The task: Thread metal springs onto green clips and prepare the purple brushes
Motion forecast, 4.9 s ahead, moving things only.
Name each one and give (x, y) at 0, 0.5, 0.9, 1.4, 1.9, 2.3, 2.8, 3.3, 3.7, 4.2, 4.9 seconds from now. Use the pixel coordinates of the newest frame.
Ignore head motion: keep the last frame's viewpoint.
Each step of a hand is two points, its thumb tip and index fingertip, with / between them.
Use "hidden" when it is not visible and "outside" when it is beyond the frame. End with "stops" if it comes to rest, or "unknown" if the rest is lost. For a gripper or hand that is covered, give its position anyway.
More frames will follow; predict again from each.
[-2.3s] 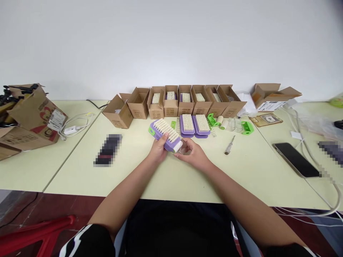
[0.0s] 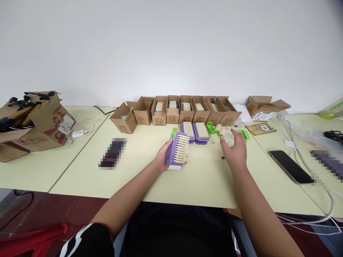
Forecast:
purple brush with white bristles: (178, 149) (181, 153) (183, 157) (178, 158) (178, 159) (178, 160) (178, 159) (178, 157) (173, 155) (153, 132) (151, 131)
green U-shaped clip: (174, 133) (186, 139) (196, 158) (189, 162) (189, 162) (190, 161) (190, 160) (197, 151) (198, 146) (186, 134) (168, 128)
white roller insert: (175, 167) hidden hidden hidden hidden hidden hidden hidden hidden (156, 146) (156, 145)
left hand: (172, 139)/(183, 143) (181, 145)/(186, 148) (185, 165)/(187, 153) (180, 164)/(184, 151) (180, 165)/(183, 154) (181, 165)/(184, 154) (182, 164)/(186, 154) (181, 159)/(184, 152) (175, 151)/(179, 147) (145, 128)/(156, 127) (142, 128)/(152, 126)
right hand: (222, 138)/(231, 129) (208, 148)/(197, 140) (189, 162)/(187, 151) (186, 165)/(185, 154) (187, 165)/(187, 157) (187, 163)/(186, 156) (190, 162)/(187, 147) (194, 155)/(194, 143) (198, 150)/(197, 140) (182, 141)/(184, 129) (167, 134)/(166, 120)

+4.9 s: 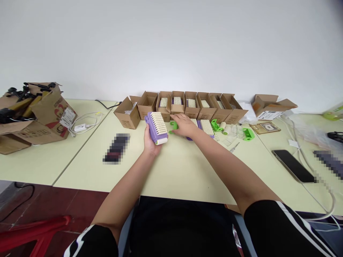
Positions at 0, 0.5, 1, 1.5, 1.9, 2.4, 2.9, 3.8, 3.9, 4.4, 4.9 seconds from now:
purple brush with white bristles: (157, 127) (169, 131) (191, 147) (190, 161) (188, 158) (194, 159) (195, 159) (195, 163) (195, 162) (192, 164) (189, 164)
green plate with metal spring: hidden hidden hidden (196, 170) (191, 168) (191, 168) (179, 189) (165, 214) (159, 215) (177, 137) (168, 142)
white roller insert: (162, 141) (175, 147) (184, 144) (194, 141) (192, 140) (194, 141) (194, 141) (194, 143) stops
left hand: (148, 124)/(158, 123) (163, 128)/(170, 127) (171, 133)/(187, 138) (191, 145)/(191, 145) (190, 143)/(189, 141) (175, 154)/(179, 152) (166, 192)/(175, 183) (154, 217)/(165, 206) (149, 218)/(162, 204) (175, 142)/(175, 137) (189, 147)/(190, 144)
right hand: (173, 131)/(172, 116) (178, 140)/(176, 143) (198, 137)/(194, 137) (195, 141)/(193, 145) (193, 140)/(194, 145) (195, 140)/(193, 147) (195, 139)/(193, 145) (195, 142)/(192, 147) (195, 143)/(191, 147) stops

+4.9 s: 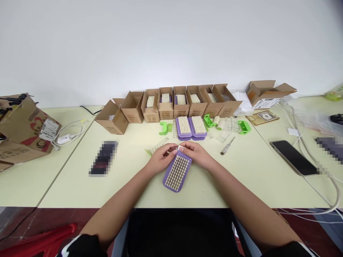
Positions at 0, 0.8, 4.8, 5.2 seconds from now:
purple brush with white bristles: (177, 171) (179, 179) (141, 159) (141, 159)
white roller insert: (181, 148) (178, 157) (220, 120) (220, 120)
left hand: (176, 151)/(178, 147) (177, 160)/(174, 157) (155, 154)/(149, 140) (152, 151)/(151, 147)
right hand: (180, 148)/(180, 152) (177, 156)/(177, 161) unknown

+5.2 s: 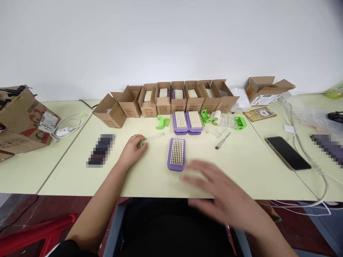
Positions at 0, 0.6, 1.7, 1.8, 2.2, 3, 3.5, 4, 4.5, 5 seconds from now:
green plate with metal spring: (149, 140) (183, 147) (175, 148) (175, 148) (171, 150) (175, 148) (170, 148) (165, 150) stops
small screwdriver: (222, 141) (221, 140) (182, 136) (182, 136) (180, 140) (185, 139) (183, 137) (177, 141) (176, 141) (173, 142)
left hand: (147, 144)/(147, 140) (181, 150)/(186, 147) (168, 135)/(179, 138) (167, 134)/(178, 138) (166, 134)/(176, 139) (169, 137)/(175, 136) (169, 137)/(175, 137) (167, 140)/(169, 140) (167, 140)/(172, 139) (166, 139)/(168, 138)
right hand: (198, 208)/(179, 185) (207, 147)/(207, 142) (181, 139)/(181, 139) (183, 139)/(182, 140) (180, 143)/(181, 146) (184, 140)/(183, 144) (184, 138)/(183, 141) (177, 146)/(175, 145) (177, 145)/(174, 144) (175, 147)/(171, 146)

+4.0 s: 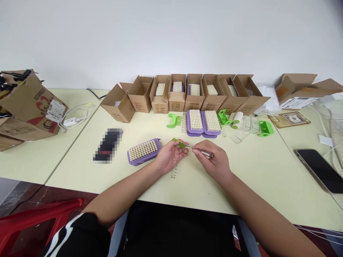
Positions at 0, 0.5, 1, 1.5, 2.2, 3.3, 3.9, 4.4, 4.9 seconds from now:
green plate with metal spring: (178, 153) (179, 151) (177, 151) (180, 147) (182, 146) (183, 148) stops
small screwdriver: (201, 151) (200, 151) (197, 152) (194, 155) (193, 153) (191, 154) (193, 155) (190, 158) (189, 158)
left hand: (180, 142)/(183, 142) (181, 142)/(187, 142) (179, 141)/(182, 140) (179, 138)/(183, 136) (180, 136)/(183, 134) (180, 139)/(182, 138) stops
right hand: (194, 152)/(192, 151) (194, 151)/(191, 149) (192, 153)/(188, 152) (190, 157)/(184, 155) (189, 154)/(184, 151) (186, 153)/(182, 151) (189, 153)/(185, 151) (185, 156)/(182, 152) (184, 156)/(180, 152)

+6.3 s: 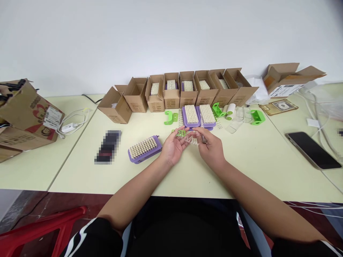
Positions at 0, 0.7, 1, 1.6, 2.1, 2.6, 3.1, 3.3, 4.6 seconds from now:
green plate with metal spring: (185, 136) (194, 143) (198, 154) (195, 154) (192, 147) (191, 151) (191, 151) (191, 151) (182, 148)
small screwdriver: (203, 138) (205, 134) (206, 133) (204, 132) (201, 135) (200, 137) (199, 136) (199, 135) (198, 149)
left hand: (178, 129)/(184, 127) (184, 130)/(197, 133) (206, 143)/(205, 146) (201, 145)/(206, 144) (195, 138)/(198, 142) (195, 142)/(195, 140) (195, 143)/(195, 141) (194, 140)/(195, 140) (180, 138)/(183, 134)
right hand: (196, 136)/(192, 130) (198, 135)/(197, 132) (197, 139)/(198, 134) (196, 136)/(199, 134) (196, 138)/(196, 137) (193, 139)/(193, 138) (193, 139)/(193, 137) (193, 139)/(193, 137) (193, 149)/(187, 148)

